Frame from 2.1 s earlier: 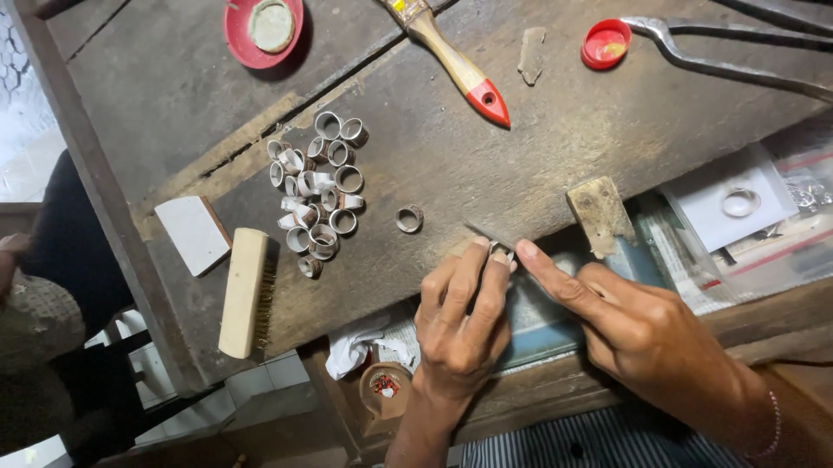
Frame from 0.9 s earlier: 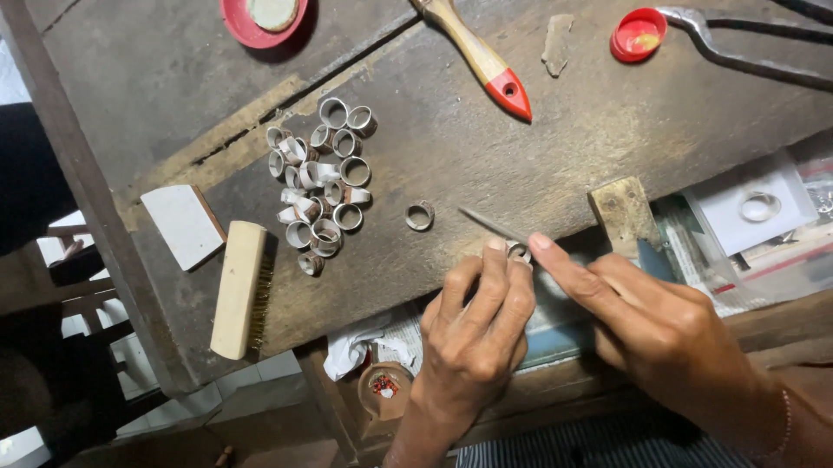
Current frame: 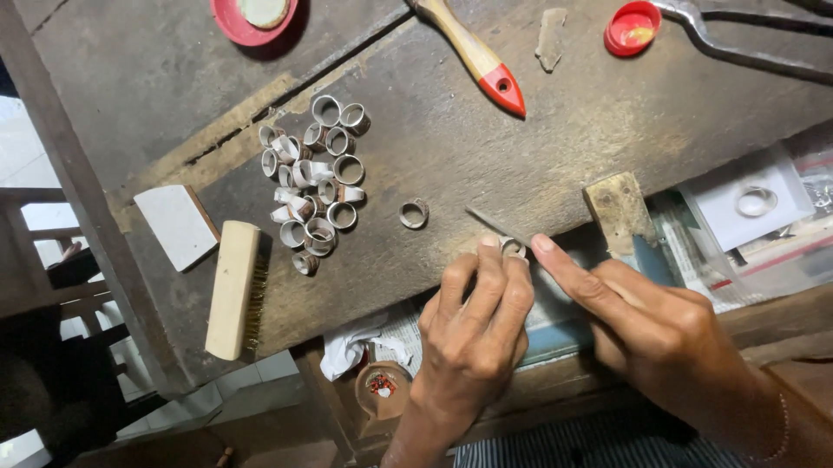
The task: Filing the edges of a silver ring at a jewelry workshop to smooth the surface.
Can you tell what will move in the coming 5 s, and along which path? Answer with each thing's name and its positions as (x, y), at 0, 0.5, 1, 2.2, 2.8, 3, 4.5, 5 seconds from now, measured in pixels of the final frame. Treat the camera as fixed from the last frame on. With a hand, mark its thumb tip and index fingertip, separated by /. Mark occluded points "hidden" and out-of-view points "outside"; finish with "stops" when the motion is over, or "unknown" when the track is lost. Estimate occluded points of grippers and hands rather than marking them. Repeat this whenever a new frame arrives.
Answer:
thin metal hand file: (519, 241) (523, 238) (531, 246) (517, 247) (527, 254) (525, 251) (505, 253) (502, 243)
left hand: (503, 275)/(516, 259) (504, 270)/(513, 262) (509, 262)/(515, 260) (512, 263)/(511, 263) (513, 259)/(512, 262) (519, 261)/(512, 260) (505, 270)/(510, 264) (508, 269)/(512, 264)
right hand: (604, 288)/(545, 251) (616, 293)/(548, 250) (615, 304)/(558, 257) (598, 299)/(540, 256) (611, 307)/(554, 266) (604, 300)/(550, 262) (582, 294)/(531, 261) (569, 300)/(528, 255)

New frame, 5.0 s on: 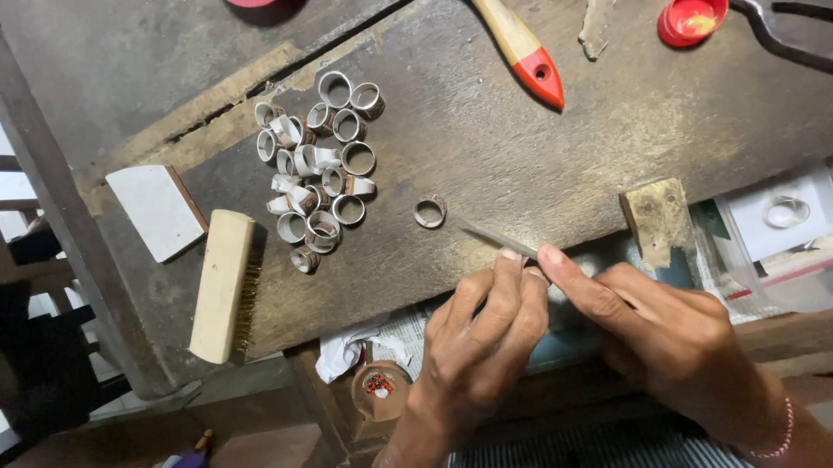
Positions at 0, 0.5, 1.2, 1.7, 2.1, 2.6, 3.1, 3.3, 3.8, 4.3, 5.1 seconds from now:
thin metal hand file: (522, 248) (524, 252) (536, 256) (542, 263) (548, 264) (532, 244) (555, 255) (555, 273) (543, 261) (535, 260) (543, 264)
right hand: (595, 314)/(551, 263) (603, 317)/(558, 267) (611, 312)/(562, 268) (621, 313)/(567, 274) (620, 316)/(575, 280) (589, 290)/(556, 251) (630, 301)/(583, 266) (641, 323)/(585, 283) (621, 314)/(570, 272) (624, 300)/(563, 265) (632, 311)/(574, 275)

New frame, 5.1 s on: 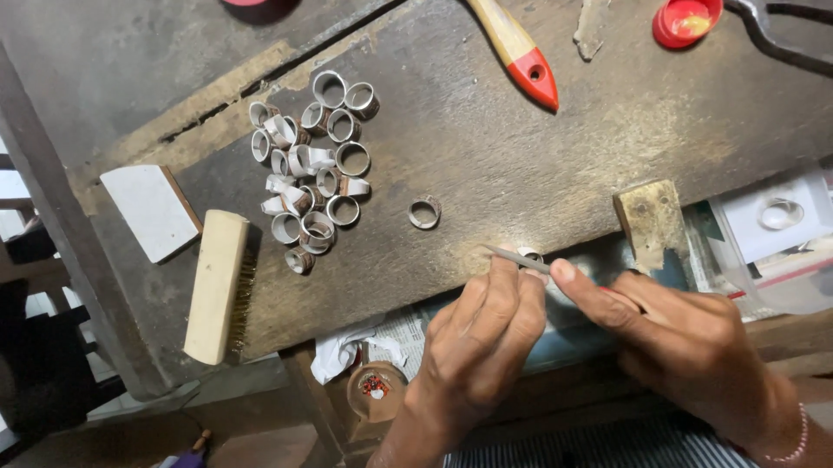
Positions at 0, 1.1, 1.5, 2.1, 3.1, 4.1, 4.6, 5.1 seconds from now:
thin metal hand file: (536, 265) (530, 251) (539, 265) (522, 240) (550, 261) (529, 254) (521, 249) (544, 250)
left hand: (534, 285)/(534, 275) (536, 270)/(534, 276) (538, 273)/(536, 273) (530, 292)/(535, 281) (530, 282)/(533, 280) (523, 297)/(535, 281) (527, 295)/(530, 284) (530, 292)/(531, 283)
right hand: (624, 313)/(567, 276) (602, 293)/(555, 256) (639, 309)/(566, 273) (593, 294)/(548, 249) (630, 313)/(580, 277) (603, 303)/(558, 262) (602, 300)/(552, 259) (613, 305)/(570, 267)

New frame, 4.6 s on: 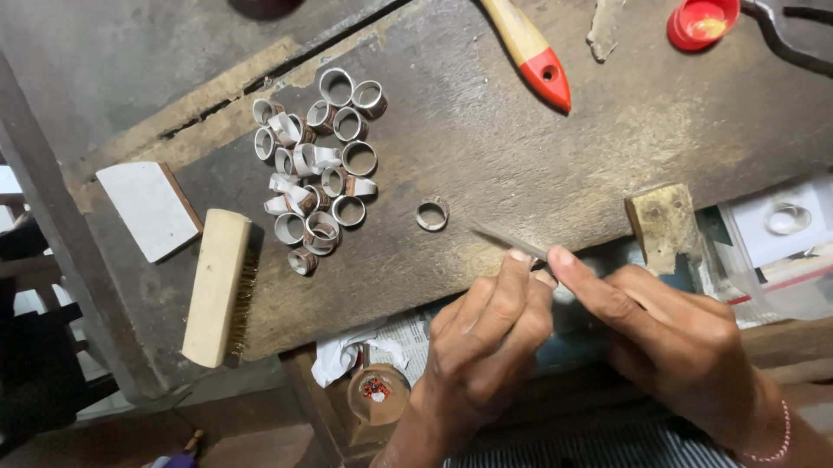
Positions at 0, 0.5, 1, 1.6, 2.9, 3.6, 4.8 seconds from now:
thin metal hand file: (532, 250) (556, 251) (559, 266) (545, 256) (540, 242) (552, 250) (553, 262)
left hand: (543, 299)/(546, 287) (546, 295)/(546, 285) (542, 306)/(553, 286) (540, 297)/(547, 278) (538, 298)/(553, 280) (549, 289)/(550, 281) (544, 283)/(551, 269)
right hand: (616, 303)/(565, 260) (627, 308)/(584, 269) (638, 318)/(587, 281) (630, 307)/(574, 266) (600, 293)/(563, 248) (629, 306)/(580, 264) (630, 303)/(584, 269)

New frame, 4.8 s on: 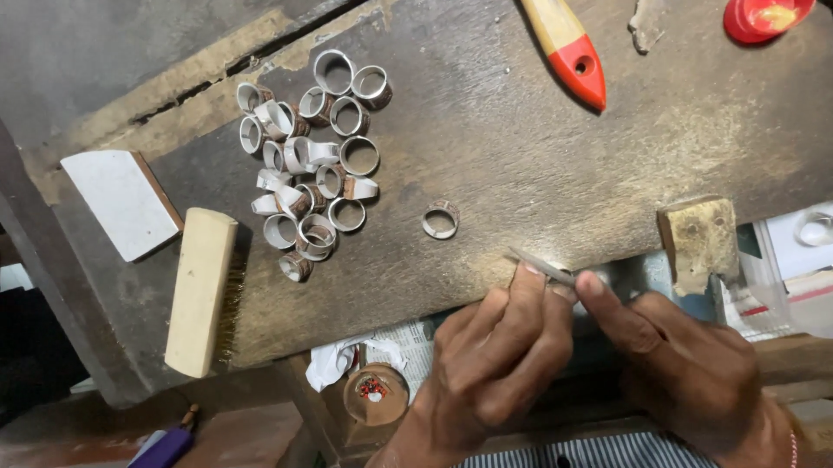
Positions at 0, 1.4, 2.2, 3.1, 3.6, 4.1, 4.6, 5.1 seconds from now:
silver ring: (557, 277) (556, 278) (565, 299) (592, 337) (576, 330) (583, 341) (582, 342) (598, 339)
thin metal hand file: (561, 276) (547, 248) (587, 259) (567, 261) (562, 258) (557, 256) (552, 259) (608, 288)
left hand: (558, 313)/(564, 296) (537, 314)/(563, 297) (573, 321)/(554, 317) (582, 360)/(588, 334) (576, 357)/(551, 319) (586, 358)/(567, 322) (579, 341)/(579, 323) (581, 348)/(588, 329)
right hand: (641, 322)/(594, 286) (626, 313)/(578, 267) (629, 307)/(619, 258) (605, 305)/(601, 263) (592, 303)/(597, 259) (591, 305)/(595, 260) (590, 307)/(591, 260) (634, 324)/(624, 282)

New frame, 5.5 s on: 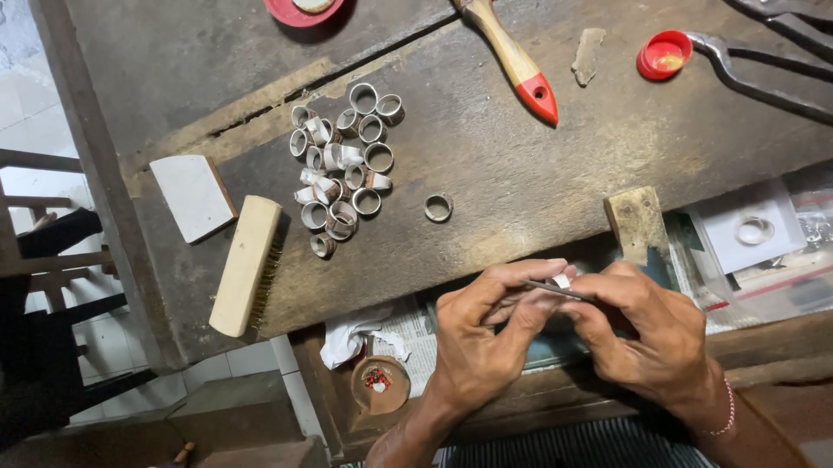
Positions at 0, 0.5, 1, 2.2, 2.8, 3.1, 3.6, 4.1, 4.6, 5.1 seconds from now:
silver ring: (560, 282) (563, 284) (560, 283) (553, 283) (552, 281) (548, 281) (545, 281) (555, 273) (601, 239) (651, 193)
thin metal hand file: (573, 295) (581, 285) (569, 289) (579, 285) (576, 288) (595, 281) (594, 265) (657, 245) (667, 222) (663, 224)
left hand: (551, 296)/(557, 269) (556, 308)/(552, 275) (564, 311)/(558, 265) (556, 308)/(550, 266) (556, 305)/(551, 264) (555, 303)/(541, 265) (555, 304)/(539, 268) (560, 289)/(553, 257) (600, 255)/(603, 229) (649, 206)/(658, 177)
right hand: (574, 309)/(578, 283) (580, 305)/(584, 276) (574, 298)/(575, 278) (585, 293)/(582, 271) (586, 298)/(575, 272) (612, 300)/(596, 265) (605, 287)/(595, 251) (669, 286)/(681, 246) (681, 270)/(686, 226) (723, 266)/(696, 234)

